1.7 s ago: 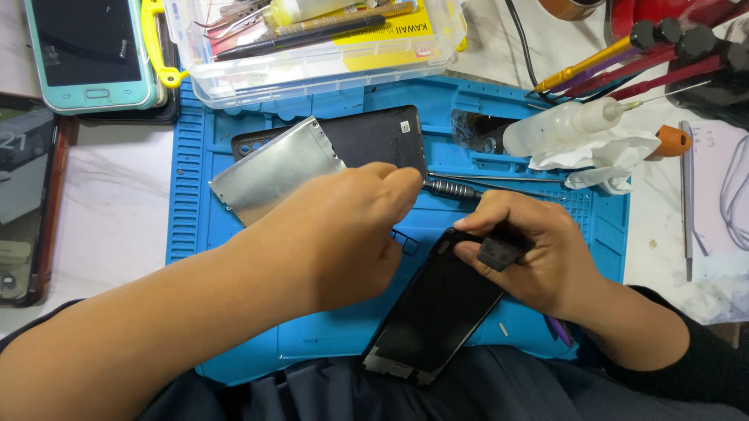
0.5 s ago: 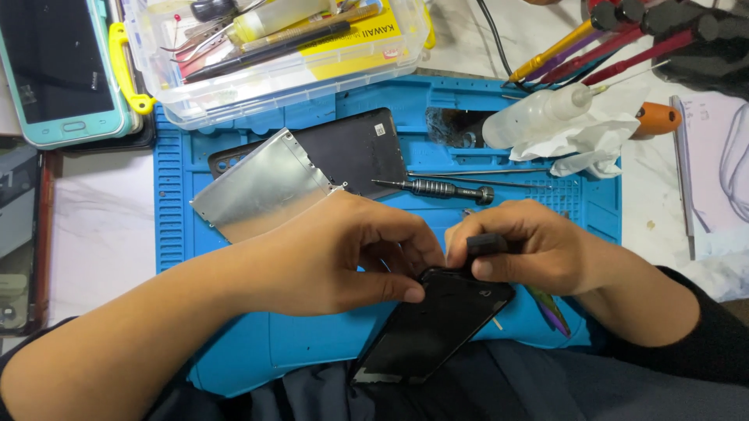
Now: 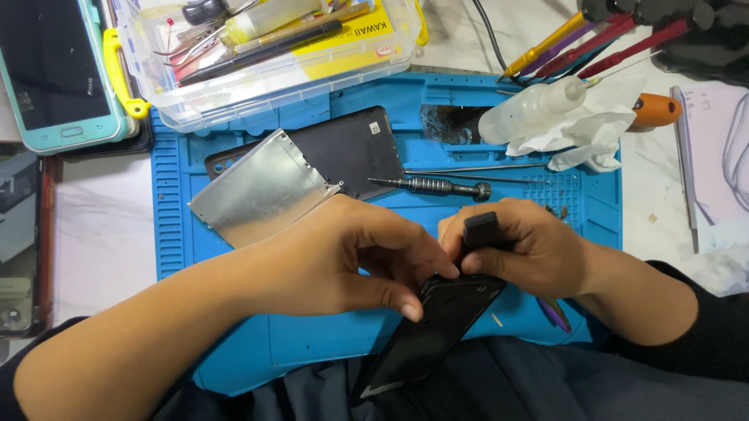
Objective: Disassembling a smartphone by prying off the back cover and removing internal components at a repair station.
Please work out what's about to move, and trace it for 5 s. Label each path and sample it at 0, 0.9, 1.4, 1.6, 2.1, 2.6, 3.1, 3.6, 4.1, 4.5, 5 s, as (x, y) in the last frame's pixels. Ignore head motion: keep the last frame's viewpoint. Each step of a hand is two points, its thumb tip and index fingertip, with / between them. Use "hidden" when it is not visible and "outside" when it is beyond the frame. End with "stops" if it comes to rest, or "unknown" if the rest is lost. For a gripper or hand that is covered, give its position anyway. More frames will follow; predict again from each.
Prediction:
opened smartphone body: (428, 333) (408, 337) (425, 290) (427, 264) (439, 227) (413, 211) (373, 180) (332, 174) (319, 145) (339, 154) (349, 192)
black plastic phone midframe: (417, 331) (367, 334) (383, 287) (405, 265) (433, 260) (470, 254) (456, 211) (437, 208) (462, 243) (434, 259) (424, 265)
flat black pry tool: (483, 232) (469, 272) (485, 219) (511, 178) (558, 159) (627, 168) (590, 139) (541, 152) (561, 151) (522, 180) (450, 235)
left hand: (420, 312)/(454, 266) (381, 295)/(406, 254) (392, 232)/(412, 209) (421, 252)/(429, 187) (439, 309)/(459, 158) (425, 260)/(418, 91) (380, 218)/(363, 65) (314, 140)/(403, 133) (279, 104)/(365, 56) (291, 103)/(379, 66) (281, 106)/(416, 99)
right hand: (464, 260)/(448, 267) (462, 275)/(452, 265) (467, 228)/(452, 219) (480, 194)/(471, 183) (509, 181)/(492, 156) (565, 189)/(536, 153) (550, 148)/(529, 130) (517, 165)/(497, 155) (530, 162)/(512, 157) (498, 172)/(480, 168) (451, 245)/(439, 213)

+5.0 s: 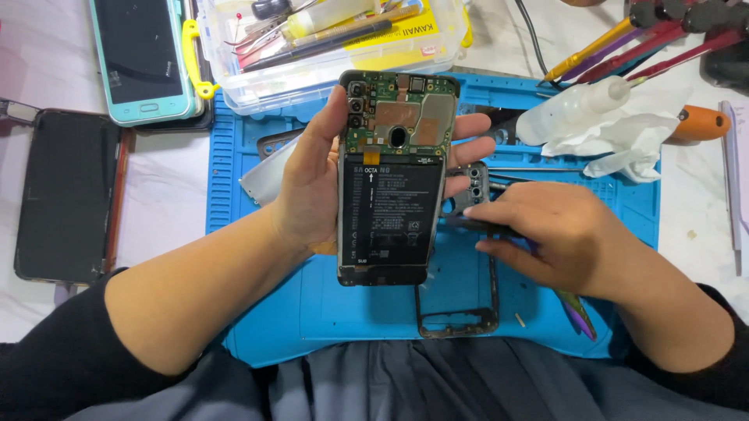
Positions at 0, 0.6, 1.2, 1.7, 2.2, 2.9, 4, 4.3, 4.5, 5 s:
opened smartphone body: (394, 179) (408, 199) (454, 231) (459, 224) (469, 241) (483, 251) stops
black plastic phone midframe: (458, 254) (441, 301) stops
flat black pry tool: (486, 227) (467, 256) hidden hidden hidden (410, 288) stops
left hand: (346, 95)/(462, 99) (355, 127)/(456, 90) (408, 174)/(491, 151) (454, 207)/(449, 179) (465, 225)/(461, 197) (463, 211)/(487, 198) (441, 187)/(488, 200) (444, 203)/(488, 198) (443, 212)/(485, 201) (433, 225)/(493, 196)
right hand: (483, 242)/(472, 210) (469, 290)/(454, 237) (483, 269)/(466, 233) (491, 258)/(468, 224) (507, 242)/(478, 212) (530, 223)/(507, 221) (525, 233)/(507, 225) (526, 233)/(513, 232) (528, 232)/(514, 234) (525, 224)/(519, 221)

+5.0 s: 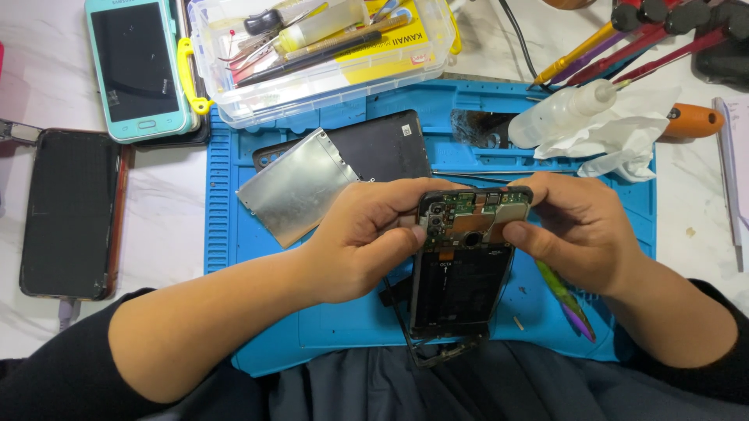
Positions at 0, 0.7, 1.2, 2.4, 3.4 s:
opened smartphone body: (465, 260) (466, 252) (454, 246) (444, 243) (435, 249)
left hand: (415, 231)/(473, 201) (417, 218)/(451, 183) (414, 199)/(435, 163) (451, 283)/(478, 291) (470, 277)/(523, 293)
right hand: (509, 227)/(504, 224) (507, 220)/(508, 218) (509, 187)/(491, 168) (478, 296)/(470, 278) outside/(732, 181)

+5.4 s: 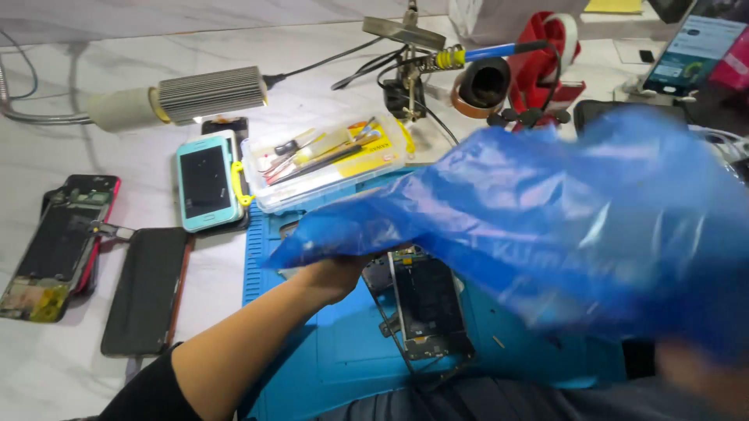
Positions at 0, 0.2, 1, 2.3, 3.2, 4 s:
blue plastic bag: (538, 222) (439, 248) (519, 245) outside hidden outside
left hand: (388, 237)/(363, 158) (366, 211)/(346, 156) (399, 278)/(405, 215) (371, 239)/(388, 227) (372, 242)/(388, 227) (375, 247)/(392, 231)

